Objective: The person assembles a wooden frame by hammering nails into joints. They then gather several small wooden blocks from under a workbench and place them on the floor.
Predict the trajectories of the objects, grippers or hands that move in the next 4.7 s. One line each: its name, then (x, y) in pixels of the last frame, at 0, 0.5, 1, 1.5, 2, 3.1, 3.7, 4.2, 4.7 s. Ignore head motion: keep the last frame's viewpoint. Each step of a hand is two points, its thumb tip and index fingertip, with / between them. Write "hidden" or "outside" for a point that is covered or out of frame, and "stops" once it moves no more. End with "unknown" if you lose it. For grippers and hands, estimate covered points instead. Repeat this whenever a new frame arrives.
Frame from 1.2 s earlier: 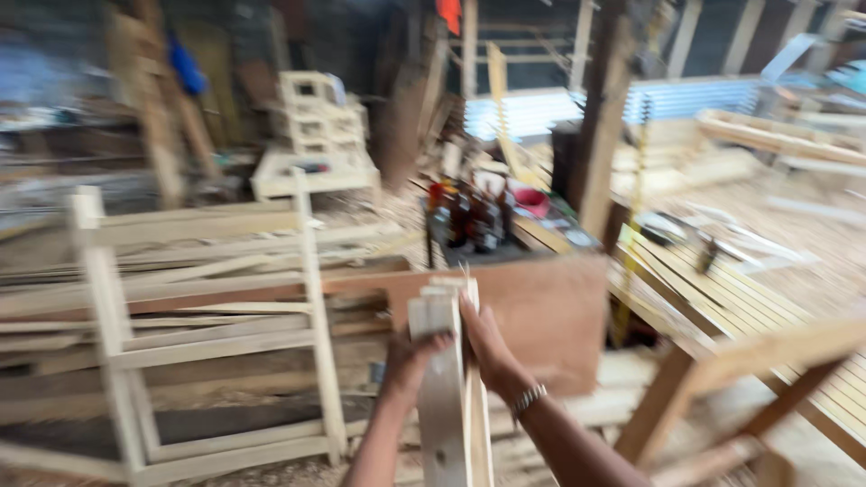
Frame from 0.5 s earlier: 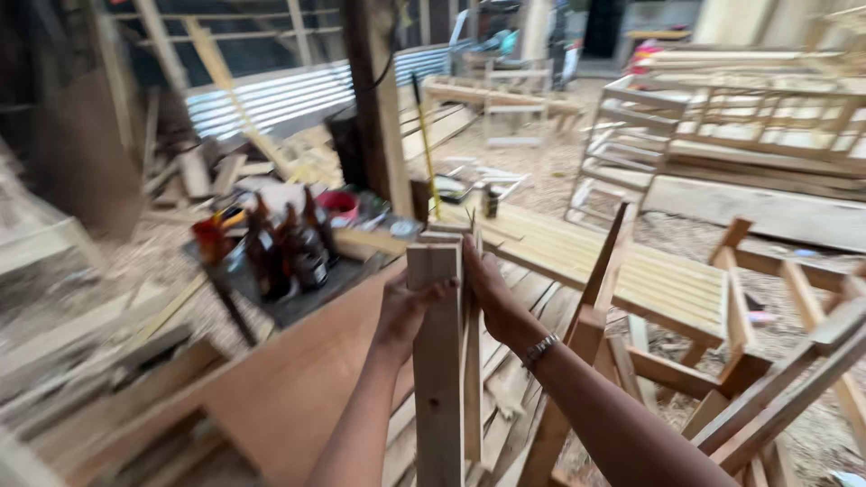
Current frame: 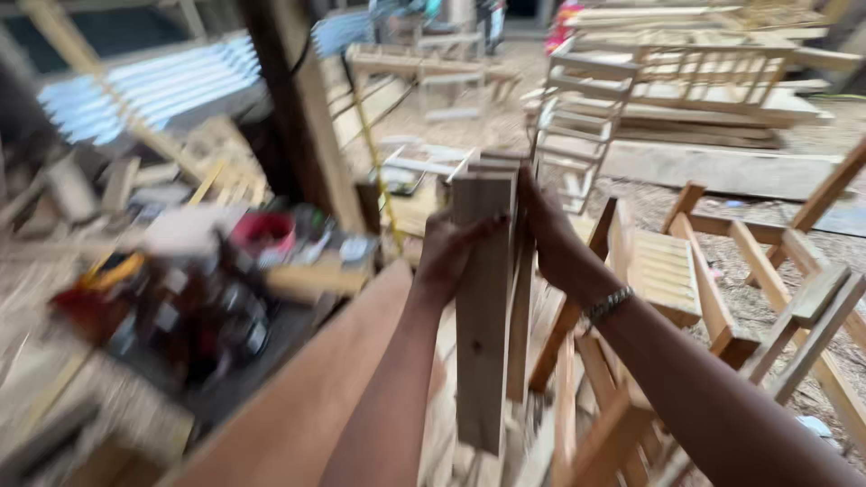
bundle of short wooden slats: (487, 304) (516, 172) (533, 89) (553, 28) outside outside (474, 50) (442, 57) (412, 154)
left hand: (505, 216)/(502, 198) (541, 106)/(542, 102) (562, 44)/(566, 45) outside outside outside (473, 28)/(472, 32) (435, 42)/(436, 46) (428, 62)/(424, 67)
right hand: (504, 133)/(488, 167) (544, 40)/(520, 68) outside/(552, 16) outside outside outside (477, 17)/(473, 29) (435, 31)/(435, 41) (423, 48)/(425, 53)

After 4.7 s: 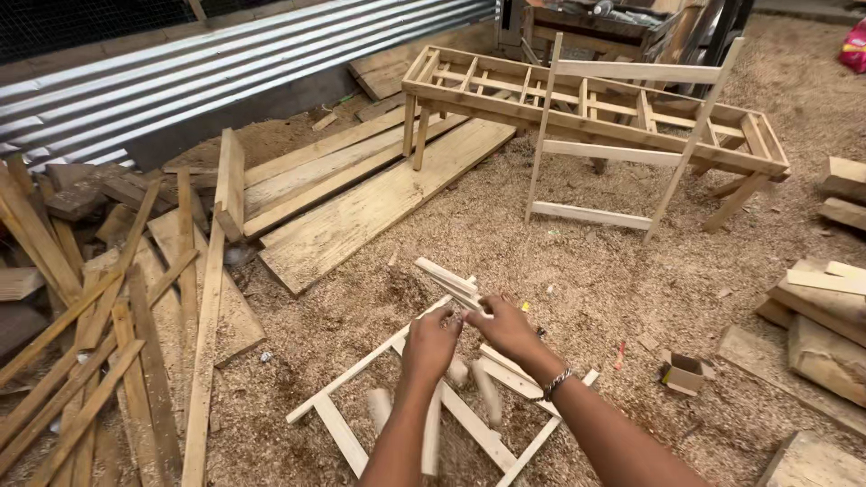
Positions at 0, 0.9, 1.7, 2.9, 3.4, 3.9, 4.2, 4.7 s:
small cardboard box of nails: (683, 373) (683, 373) (683, 373) (683, 373) (683, 373) (691, 388) (683, 395) (651, 387)
left hand: (467, 309)/(456, 306) (492, 295)/(480, 281) (677, 302)/(662, 280) (757, 234)/(750, 222) (729, 307)/(725, 297) (688, 373)/(682, 368) (674, 388)/(667, 380) (638, 389)/(634, 377)
right hand: (434, 294)/(460, 281) (500, 285)/(515, 269) (700, 297)/(717, 285) (770, 246)/(782, 243) (742, 318)/(751, 311) (701, 389)/(706, 383) (694, 401)/(693, 404) (663, 387)/(665, 392)

